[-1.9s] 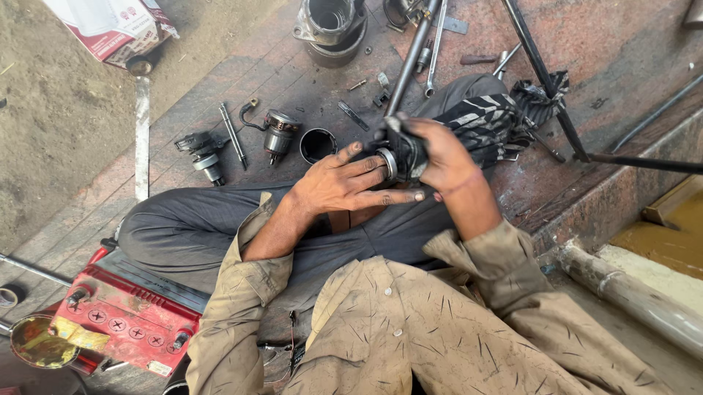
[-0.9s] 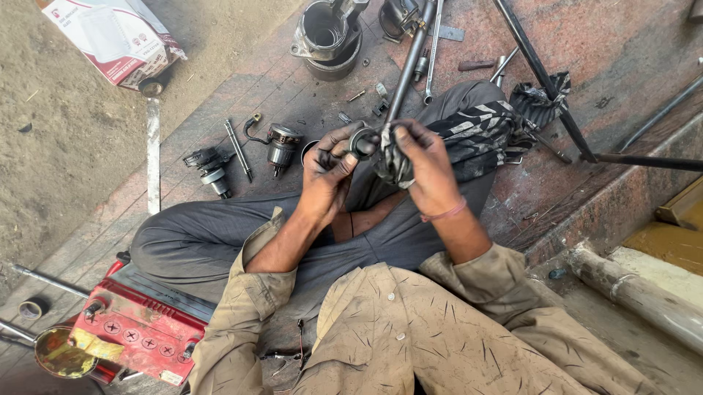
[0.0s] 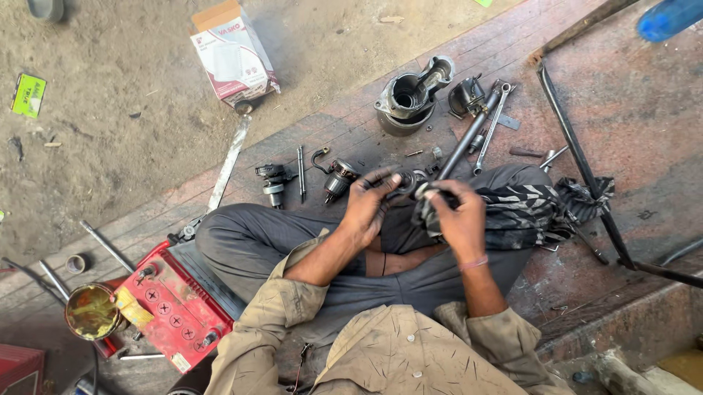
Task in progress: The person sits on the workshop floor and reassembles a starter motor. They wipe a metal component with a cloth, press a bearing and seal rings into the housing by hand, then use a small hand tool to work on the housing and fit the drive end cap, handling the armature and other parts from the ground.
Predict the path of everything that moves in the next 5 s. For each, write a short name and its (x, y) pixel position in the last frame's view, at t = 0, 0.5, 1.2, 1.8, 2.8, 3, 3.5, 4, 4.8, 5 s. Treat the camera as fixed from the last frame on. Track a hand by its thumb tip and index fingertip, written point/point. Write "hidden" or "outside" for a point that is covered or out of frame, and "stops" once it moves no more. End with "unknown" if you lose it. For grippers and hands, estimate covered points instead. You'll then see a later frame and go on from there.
metal bearing ring: (402, 185) (397, 177) (405, 195) (414, 196) (421, 198) (421, 202) (414, 191) (421, 203) (422, 204) (423, 210)
left hand: (396, 178)/(398, 167) (389, 177)/(391, 166) (401, 195)/(400, 184) (408, 197)/(409, 182) (413, 202)/(415, 186) (412, 204)/(413, 194) (405, 193)/(403, 176) (406, 203)/(411, 195) (411, 206)/(414, 195) (414, 211)/(417, 198)
right hand: (430, 192)/(434, 185) (457, 172)/(455, 168) (419, 193)/(423, 183) (427, 191)/(428, 181) (435, 191)/(435, 188) (431, 197)/(434, 192) (431, 185)/(433, 181) (432, 198)/(435, 195) stops

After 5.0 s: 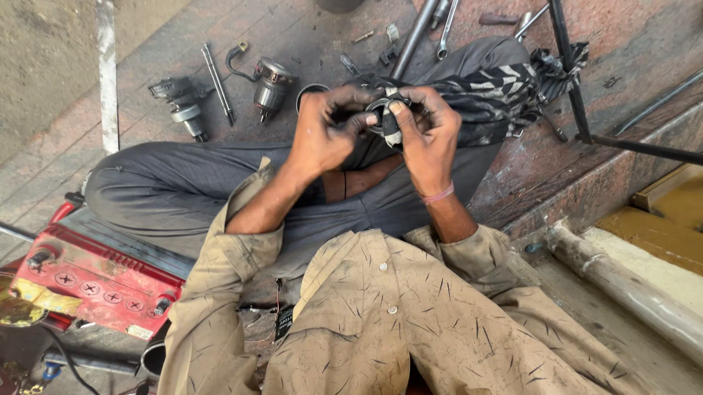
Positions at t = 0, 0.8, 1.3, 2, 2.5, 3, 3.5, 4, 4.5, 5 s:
metal bearing ring: (382, 114) (382, 116) (384, 105) (380, 117) (384, 97) (386, 119) (385, 103) (386, 122) (388, 98) (388, 121)
left hand: (371, 118)/(373, 100) (376, 126)/(371, 107) (380, 123)/(375, 81) (377, 122)/(364, 118) (382, 109)/(375, 83) (381, 126)/(376, 111) (382, 114)/(373, 92) (380, 127)/(378, 110) (387, 123)/(381, 77) (379, 137)/(386, 101)
right hand: (394, 103)/(398, 98) (397, 106)/(402, 99) (405, 96)/(408, 90) (394, 108)/(401, 102) (403, 87)/(407, 80) (397, 108)/(403, 102) (403, 94)/(408, 88) (396, 109)/(402, 102) (407, 86)/(411, 86) (400, 107)/(407, 105)

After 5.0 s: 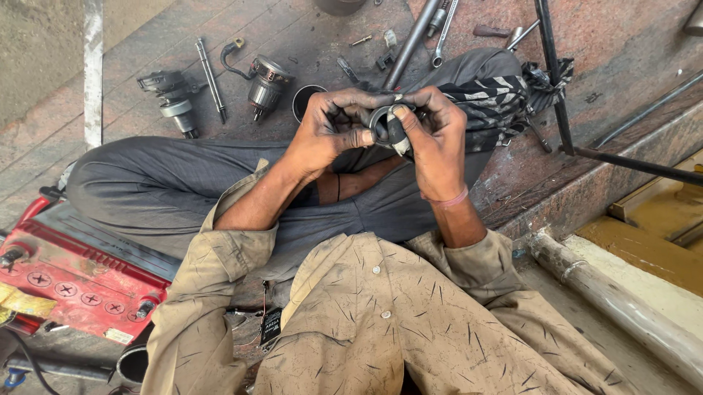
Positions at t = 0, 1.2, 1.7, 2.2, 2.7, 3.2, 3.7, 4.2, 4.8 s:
metal bearing ring: (384, 125) (375, 103) (384, 101) (432, 92) (459, 119) (473, 169) (406, 127) (393, 108) (373, 116)
black and white patterned cloth: (480, 102) (437, 91) (483, 99) (469, 98) (439, 105) (458, 125) (467, 99) stops
left hand: (376, 141)/(384, 106) (360, 113)/(374, 72) (372, 134)/(374, 69) (372, 110)/(375, 66) (364, 116)/(355, 104) (378, 134)/(376, 114) (389, 153)/(386, 127) (387, 126)/(358, 106) (344, 83)/(408, 99)
right hand: (397, 112)/(403, 111) (434, 102)/(444, 47) (402, 102)/(407, 72) (432, 105)/(424, 82) (460, 113)/(443, 94) (476, 121)/(457, 96) (425, 127)/(422, 98) (405, 120)/(410, 89) (400, 121)/(398, 114)

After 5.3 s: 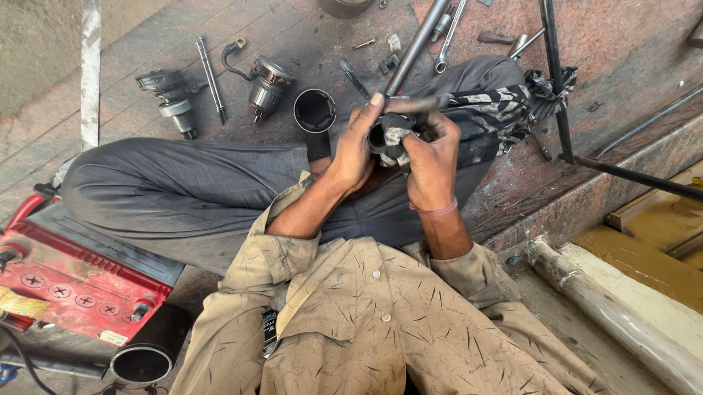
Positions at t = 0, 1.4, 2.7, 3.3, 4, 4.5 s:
metal bearing ring: (382, 136) (408, 113) (413, 114) (413, 149) (415, 135) (417, 146)
black and white patterned cloth: (475, 112) (489, 105) (482, 103) (480, 108) (473, 113) (466, 114)
left hand: (376, 93)/(422, 103) (398, 123)/(396, 93) (400, 129)/(395, 92) (404, 150)/(408, 124) (407, 150)/(402, 116) (414, 165)/(412, 125)
right hand: (401, 132)/(397, 117) (431, 116)/(434, 98) (443, 125)/(439, 100) (428, 135)/(431, 128) (441, 139)/(443, 123) (432, 142)/(448, 128)

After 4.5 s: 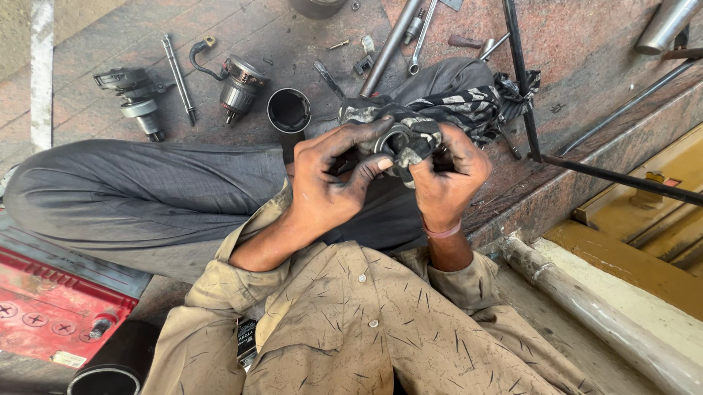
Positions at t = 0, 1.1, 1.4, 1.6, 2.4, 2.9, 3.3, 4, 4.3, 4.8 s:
metal bearing ring: (393, 144) (390, 145) (389, 162) (399, 141) (393, 156) (399, 154) (405, 140) (397, 140) (392, 139) (398, 131)
black and white patterned cloth: (439, 112) (445, 112) (443, 114) (445, 111) (443, 117) (452, 115) (455, 109) (449, 110) (446, 109) (456, 105)
left hand: (391, 163)/(387, 122) (383, 155)/(394, 120) (383, 170)/(396, 140) (389, 156)/(387, 114) (388, 164)/(396, 131) (390, 167)/(397, 135) (396, 170)/(395, 112) (391, 163)/(396, 114) (390, 162)/(397, 116) (388, 151)/(383, 97)
right hand: (408, 140)/(423, 126) (413, 141)/(422, 128) (411, 147)/(417, 137) (421, 138)/(427, 123) (415, 150)/(417, 135) (418, 150)/(430, 135) (427, 135)/(433, 124) (423, 134)/(420, 124) (416, 134)/(415, 123) (423, 129)/(424, 116)

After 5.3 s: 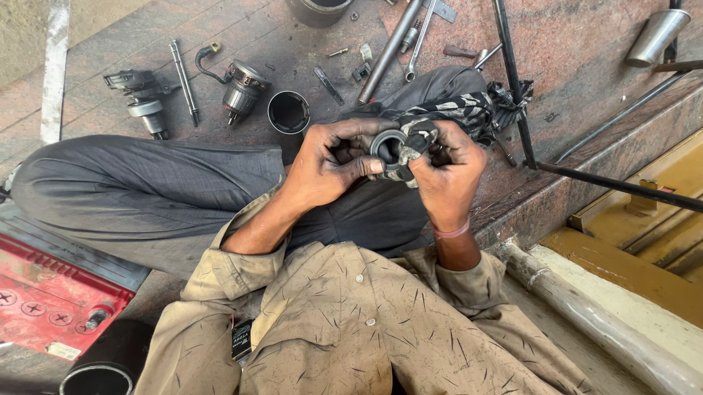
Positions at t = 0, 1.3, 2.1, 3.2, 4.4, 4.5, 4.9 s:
metal bearing ring: (388, 149) (385, 149) (380, 138) (388, 141) (413, 170) (410, 166) (405, 161)
left hand: (383, 167)/(390, 127) (377, 160)/(381, 133) (373, 159)/(380, 112) (374, 171)/(393, 113) (376, 184)/(418, 142) (375, 185)/(415, 139) (393, 191)/(415, 133)
right hand: (409, 142)/(414, 131) (406, 144)/(411, 135) (437, 135)/(417, 121) (402, 168)/(392, 149) (445, 168)/(433, 128) (417, 172)/(439, 134) (412, 182)/(445, 159)

